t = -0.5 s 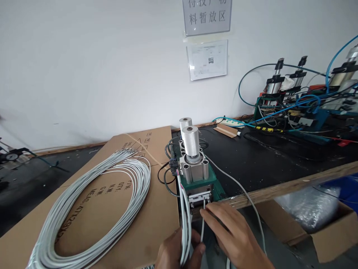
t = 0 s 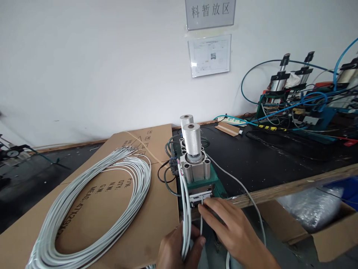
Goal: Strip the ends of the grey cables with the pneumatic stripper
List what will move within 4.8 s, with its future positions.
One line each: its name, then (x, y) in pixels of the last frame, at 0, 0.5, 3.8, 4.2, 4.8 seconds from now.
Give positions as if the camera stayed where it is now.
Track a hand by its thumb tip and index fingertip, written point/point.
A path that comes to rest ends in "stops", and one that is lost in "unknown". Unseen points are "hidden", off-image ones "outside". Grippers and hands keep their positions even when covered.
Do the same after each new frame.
single grey cable: hidden hidden (182, 259) (176, 254) outside

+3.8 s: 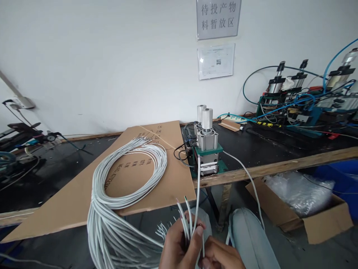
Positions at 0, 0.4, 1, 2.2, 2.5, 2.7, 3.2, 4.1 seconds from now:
single grey cable: (204, 248) (206, 249) outside (204, 259) (207, 266) outside outside outside
single grey cable: (198, 194) (192, 198) (187, 204) (198, 209) (197, 212) stops
left hand: (203, 226)/(203, 231) (203, 233)/(205, 243) (201, 245)/(199, 253) (198, 239)/(198, 251) (199, 242)/(200, 248) (201, 247)/(201, 250) (199, 245)/(198, 250) (199, 241)/(199, 253)

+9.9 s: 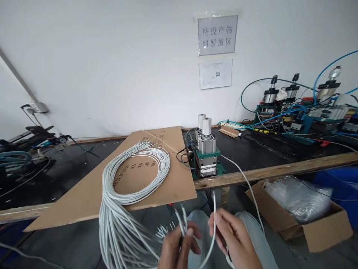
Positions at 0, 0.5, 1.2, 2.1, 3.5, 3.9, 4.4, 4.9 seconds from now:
bundle of grey cables: (114, 212) (117, 213) (124, 208) (124, 209) (129, 207) (128, 207) (131, 207) (127, 206)
single grey cable: (214, 228) (202, 257) (206, 266) (205, 264) (206, 263) (204, 258) (202, 249) (201, 249)
left hand: (187, 224)/(194, 229) (203, 226)/(201, 238) (206, 238)/(202, 249) (197, 227)/(195, 245) (201, 230)/(197, 238) (200, 229)/(198, 243) (204, 225)/(199, 239) (200, 228)/(196, 243)
right hand: (213, 215)/(207, 233) (202, 251)/outside (202, 246)/outside (202, 231)/(208, 253) (204, 233)/(208, 255) (204, 235)/(208, 257) (205, 234)/(207, 256) (203, 235)/(204, 256)

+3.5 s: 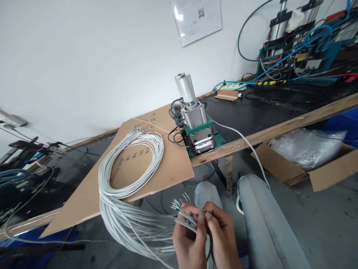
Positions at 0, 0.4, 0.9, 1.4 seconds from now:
single grey cable: (210, 241) (207, 236) (205, 228) (204, 228)

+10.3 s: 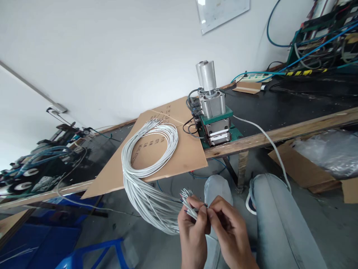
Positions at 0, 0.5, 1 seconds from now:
single grey cable: (208, 214) (208, 221) (209, 211)

